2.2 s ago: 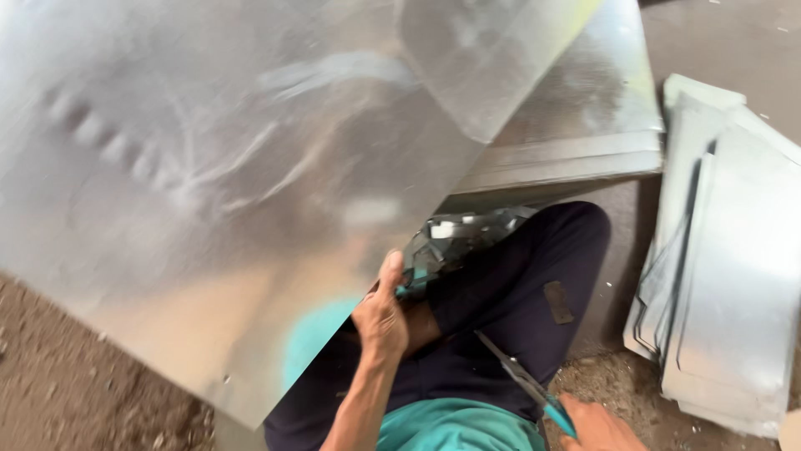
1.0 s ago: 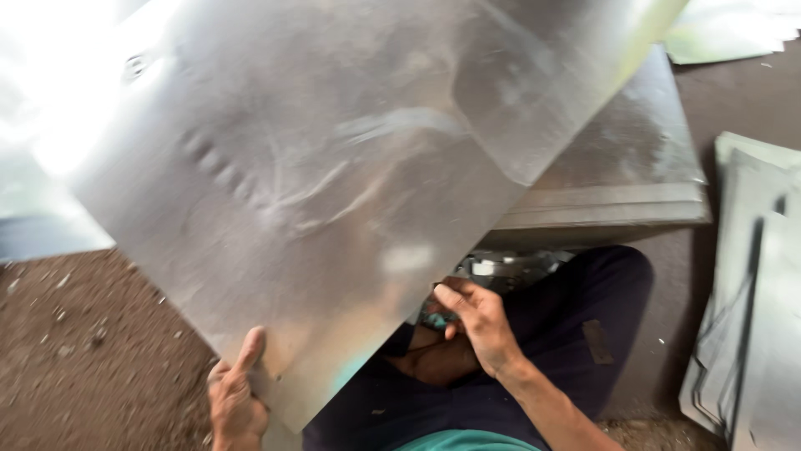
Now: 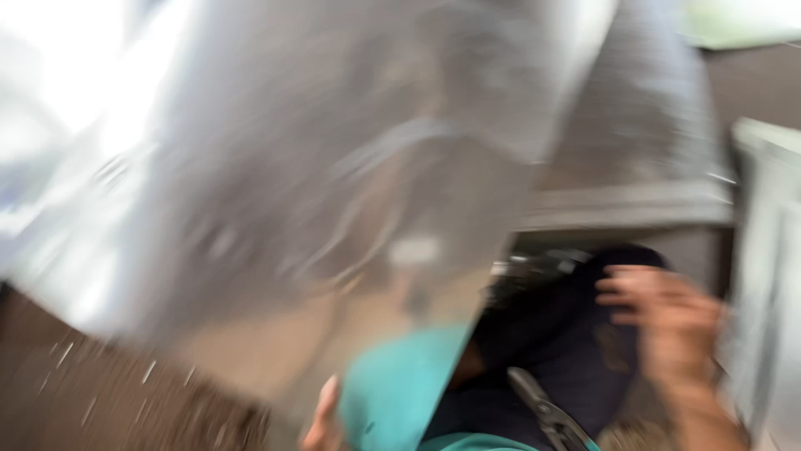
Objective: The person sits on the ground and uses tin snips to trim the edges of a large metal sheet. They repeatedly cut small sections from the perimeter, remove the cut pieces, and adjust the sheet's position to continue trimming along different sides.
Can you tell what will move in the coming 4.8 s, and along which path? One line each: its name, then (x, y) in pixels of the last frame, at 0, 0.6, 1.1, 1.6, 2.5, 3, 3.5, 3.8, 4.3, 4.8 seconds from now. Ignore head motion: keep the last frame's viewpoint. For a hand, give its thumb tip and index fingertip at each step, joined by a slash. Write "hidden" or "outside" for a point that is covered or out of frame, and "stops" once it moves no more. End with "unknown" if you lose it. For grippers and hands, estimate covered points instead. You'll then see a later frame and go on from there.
large metal sheet: (319, 169) (334, 130) (350, 81) (333, 137) (351, 186) (382, 213) (362, 221) (339, 224) (324, 240) (319, 233)
tin snips with teal handles: (551, 413) (551, 413) (551, 413) (551, 413) (550, 411) (527, 402) (511, 395) stops
small dark metal marking gauge: (611, 347) (611, 347) (611, 347) (611, 347) (611, 347) (611, 347) (611, 347) (566, 309) (490, 255) (508, 250)
left hand: (345, 354)/(363, 344) (404, 307)/(428, 310) (434, 315)/(437, 317) (459, 294)/(463, 300) (439, 287)/(451, 285) (484, 294)/(494, 292) (410, 322)/(406, 290) (403, 318)/(417, 323) (434, 302)/(447, 317) (436, 310)/(447, 304)
right hand: (637, 288)/(625, 283) (602, 280)/(596, 266) outside (706, 251)/(701, 230) outside outside/(524, 444) (578, 366)/(593, 357) (556, 319)/(572, 299) (503, 254)/(499, 249) (509, 246)/(511, 243)

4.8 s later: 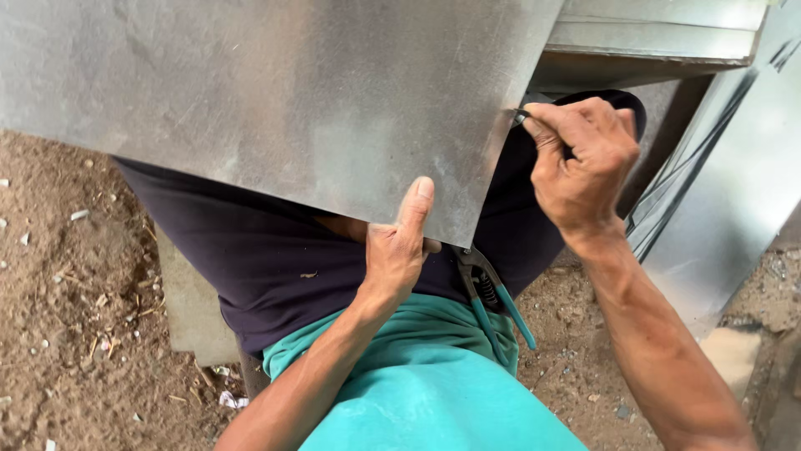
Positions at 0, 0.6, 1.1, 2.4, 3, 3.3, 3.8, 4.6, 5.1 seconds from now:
large metal sheet: (275, 75) (293, 68) (280, 59) (433, 53) (438, 74) (425, 77) (216, 44) outside outside
tin snips with teal handles: (484, 283) (484, 283) (484, 283) (542, 269) (537, 238) (532, 250) (504, 286) (510, 301) (497, 291)
small dark metal marking gauge: (522, 115) (554, 155) hidden (533, 217) stops
left hand: (424, 187)/(433, 185) (425, 179)/(432, 202) (425, 178)/(435, 192) (545, 157)/(541, 155) (542, 165)/(540, 157) (550, 159)/(545, 161) (232, 195)/(224, 189) (261, 187)/(268, 192) (262, 175)/(271, 169)
right hand: (525, 111)/(528, 106) (576, 174)/(570, 157) (532, 111)/(530, 97) (549, 335)/(521, 294) (536, 298)/(517, 280) (523, 312)/(511, 300) (544, 320)/(541, 319) (547, 341)/(546, 327) (540, 332)/(537, 318)

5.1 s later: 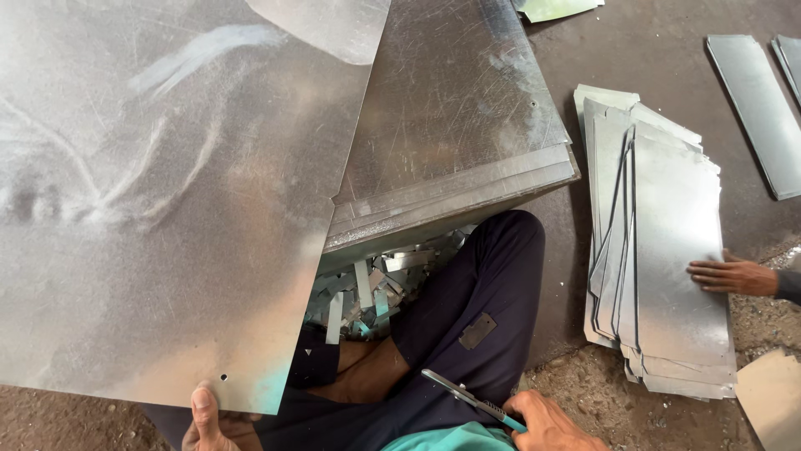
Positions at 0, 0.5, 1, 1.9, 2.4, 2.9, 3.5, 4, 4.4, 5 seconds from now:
large metal sheet: (156, 175) (160, 175) (171, 307) (153, 388) (145, 377) (114, 366) (111, 353) (30, 431) outside (100, 385)
tin snips with teal handles: (476, 401) (474, 407) (516, 312) (316, 422) (305, 417) (279, 422) (383, 356) (292, 401) (209, 432) (292, 364)
left hand: (203, 387)/(217, 375) (197, 407)/(213, 372) (213, 439)/(235, 428) outside outside outside outside outside outside outside
right hand: (525, 428)/(517, 414) (517, 434)/(510, 421) (480, 327)/(466, 323) (374, 448)/(348, 432) (358, 434)/(347, 432) (328, 439)/(323, 434) (422, 379)/(417, 381) (357, 406)/(321, 402) (276, 428)/(254, 426) (358, 368)/(346, 369)

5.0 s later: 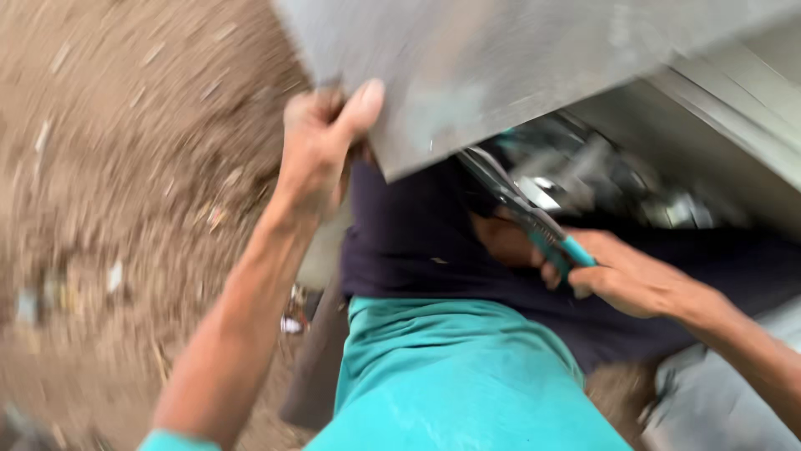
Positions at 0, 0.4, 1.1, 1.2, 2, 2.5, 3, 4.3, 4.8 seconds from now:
large metal sheet: (501, 50) (637, 91) (685, 134) (678, 135) (569, 101) (543, 76) outside outside (636, 125)
tin snips with teal handles: (527, 210) (584, 309) (589, 303) (588, 302) (547, 258) (533, 245) (531, 388) stops
left hand: (380, 95)/(381, 117) (667, 232)/(665, 240) (692, 248)/(693, 247) (687, 251)/(689, 249) (536, 192)/(530, 172) (527, 181)/(518, 169) (474, 206)/(475, 155) outside (548, 287)/(530, 312)
right hand: (575, 281)/(547, 264) (563, 343)/(555, 294) (573, 336)/(566, 306) (568, 328)/(560, 308) (575, 312)/(562, 294) (554, 298)/(551, 292) (528, 294)/(526, 275) (629, 348)/(621, 346) outside

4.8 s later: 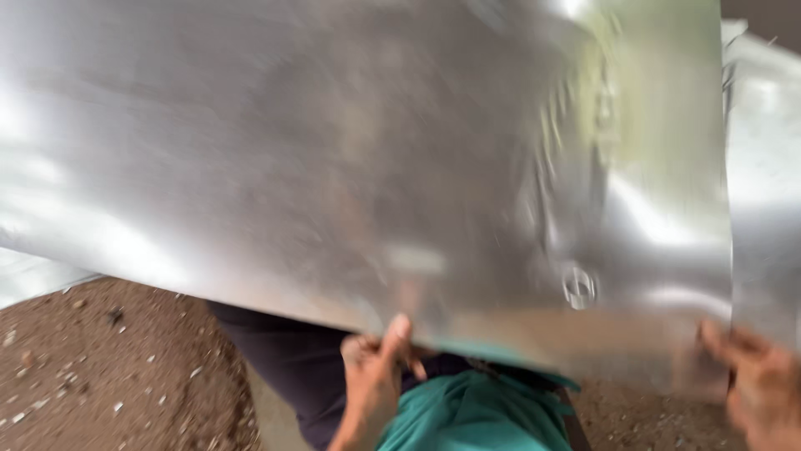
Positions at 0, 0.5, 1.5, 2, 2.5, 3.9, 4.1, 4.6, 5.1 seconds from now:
large metal sheet: (376, 157) (483, 200) (483, 200) (483, 200) (483, 200) (424, 238) (367, 265) (345, 291) (354, 284)
tin snips with teal handles: (525, 370) (525, 370) (525, 370) (525, 370) (525, 370) (549, 370) (574, 372) (486, 338) (506, 328)
small dark metal marking gauge: (519, 237) (519, 237) (561, 321) (659, 278) (654, 285) hidden (549, 312) stops
left hand: (401, 324)/(410, 350) (453, 344)/(438, 368) (573, 270)/(625, 238) (549, 263)/(614, 240) (551, 264)/(617, 240) (426, 307)/(419, 291) (325, 340)/(323, 326) (380, 367)/(383, 336) (351, 362)/(354, 335)
right hand: (711, 328)/(705, 323) (612, 306)/(611, 293) (594, 298)/(598, 291) (676, 288)/(669, 276) (651, 286)/(660, 280) (581, 403)/(584, 393) (606, 404)/(594, 394) (542, 390)/(511, 362) (573, 366)/(559, 362)

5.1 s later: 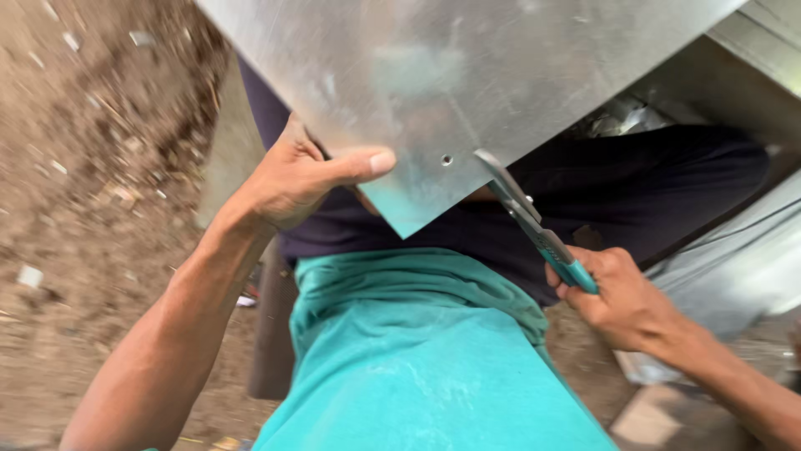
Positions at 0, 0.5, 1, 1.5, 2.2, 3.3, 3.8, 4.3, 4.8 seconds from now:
large metal sheet: (444, 63) (546, 21) (567, 44) (547, 36) (534, 20) (672, 72) (545, 68) (540, 65) (537, 66)
tin snips with teal handles: (538, 229) (565, 253) (548, 243) (560, 233) (594, 215) (634, 250) (586, 305) (575, 211) (567, 206)
left hand: (383, 163)/(390, 137) (609, 165)/(601, 158) (613, 168)/(609, 159) (592, 180)/(584, 172) (578, 188)/(577, 180) (723, 204)/(717, 197) (513, 133)/(507, 138) (520, 165)/(512, 118) (523, 173)/(517, 135)
right hand: (577, 295)/(559, 286) (515, 317)/(505, 260) (508, 299)/(503, 253) (512, 268)/(503, 252) (530, 241)/(518, 231) (574, 283)/(562, 263) (586, 358)/(570, 325) (611, 281)/(571, 240) (604, 268)/(594, 258)

